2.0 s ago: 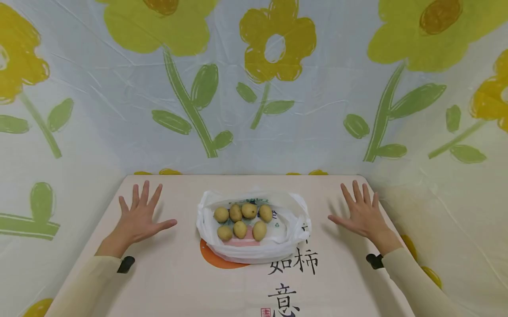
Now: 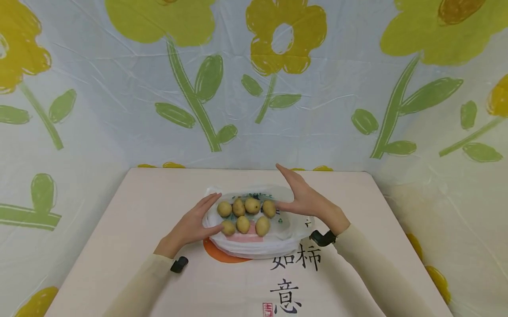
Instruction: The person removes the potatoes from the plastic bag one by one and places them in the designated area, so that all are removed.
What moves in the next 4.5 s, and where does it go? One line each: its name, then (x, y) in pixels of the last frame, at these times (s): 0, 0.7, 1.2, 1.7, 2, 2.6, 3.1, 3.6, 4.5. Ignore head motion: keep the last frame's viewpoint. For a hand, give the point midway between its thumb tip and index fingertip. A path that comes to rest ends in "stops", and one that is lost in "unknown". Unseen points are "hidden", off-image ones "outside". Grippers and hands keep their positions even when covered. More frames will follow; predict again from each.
round yellow potato: (225, 209) (225, 209) (225, 209) (225, 209) (225, 209) (224, 209) (225, 208) (226, 208) (246, 203)
right hand: (277, 185) (242, 201) (231, 206) (228, 206) (225, 207) (224, 208) (224, 209) (225, 208) (247, 204)

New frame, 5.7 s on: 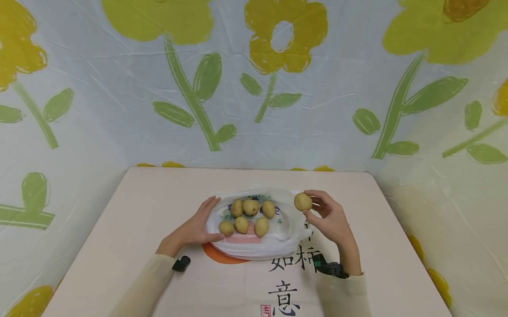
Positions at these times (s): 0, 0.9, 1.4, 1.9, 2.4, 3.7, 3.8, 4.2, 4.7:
round yellow potato: (302, 202) (319, 200) (318, 208) stops
right hand: (306, 205) (323, 202) (321, 209) (322, 211) (319, 210) (319, 189) (315, 188) (303, 184) (279, 182)

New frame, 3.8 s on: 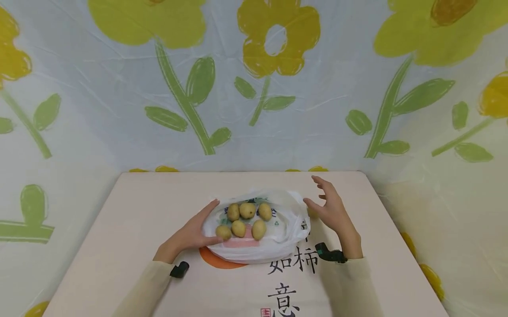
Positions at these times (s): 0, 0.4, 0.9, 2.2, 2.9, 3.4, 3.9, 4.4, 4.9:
right hand: (311, 189) (299, 185) (275, 185) (234, 202) (231, 208) (233, 208) (232, 210) stops

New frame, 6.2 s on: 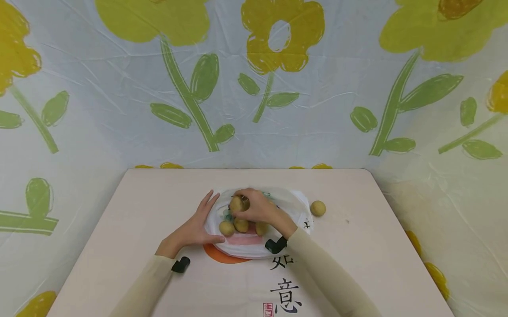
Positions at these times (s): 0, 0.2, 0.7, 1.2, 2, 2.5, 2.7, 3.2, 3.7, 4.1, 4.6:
oblong brownish potato: (237, 205) (240, 203) (253, 196) (275, 189) (311, 188) (322, 193) (326, 196) (333, 203) (333, 208) stops
right hand: (235, 205) (239, 204) (252, 197) (275, 189) (312, 188) (324, 193) (329, 195) (334, 201) (335, 207) stops

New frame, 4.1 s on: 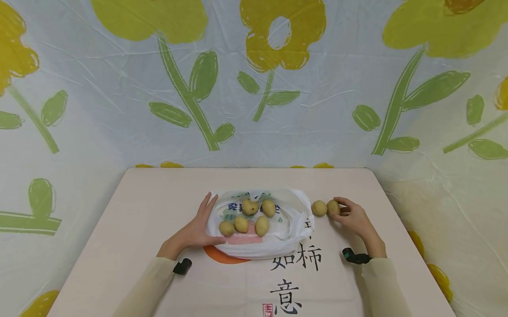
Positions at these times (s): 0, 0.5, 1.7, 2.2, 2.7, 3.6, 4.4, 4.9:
right hand: (334, 208) (334, 208) (335, 210) (335, 210) (336, 211) (335, 208) (313, 186) (276, 187)

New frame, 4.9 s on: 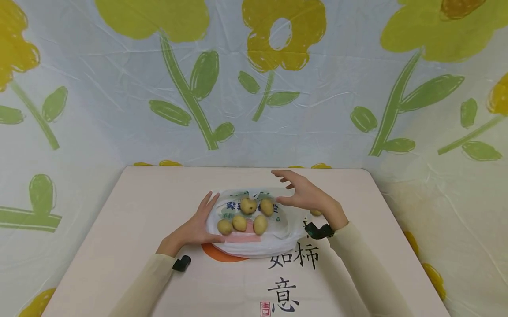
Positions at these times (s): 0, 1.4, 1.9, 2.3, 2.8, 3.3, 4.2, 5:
yellow potato with dark spot: (248, 205) (248, 205) (248, 205) (248, 205) (248, 205) (248, 205) (249, 203) (272, 197)
right hand: (275, 186) (246, 202) (247, 203) (247, 205) (246, 206) (246, 207) (249, 204) (274, 198)

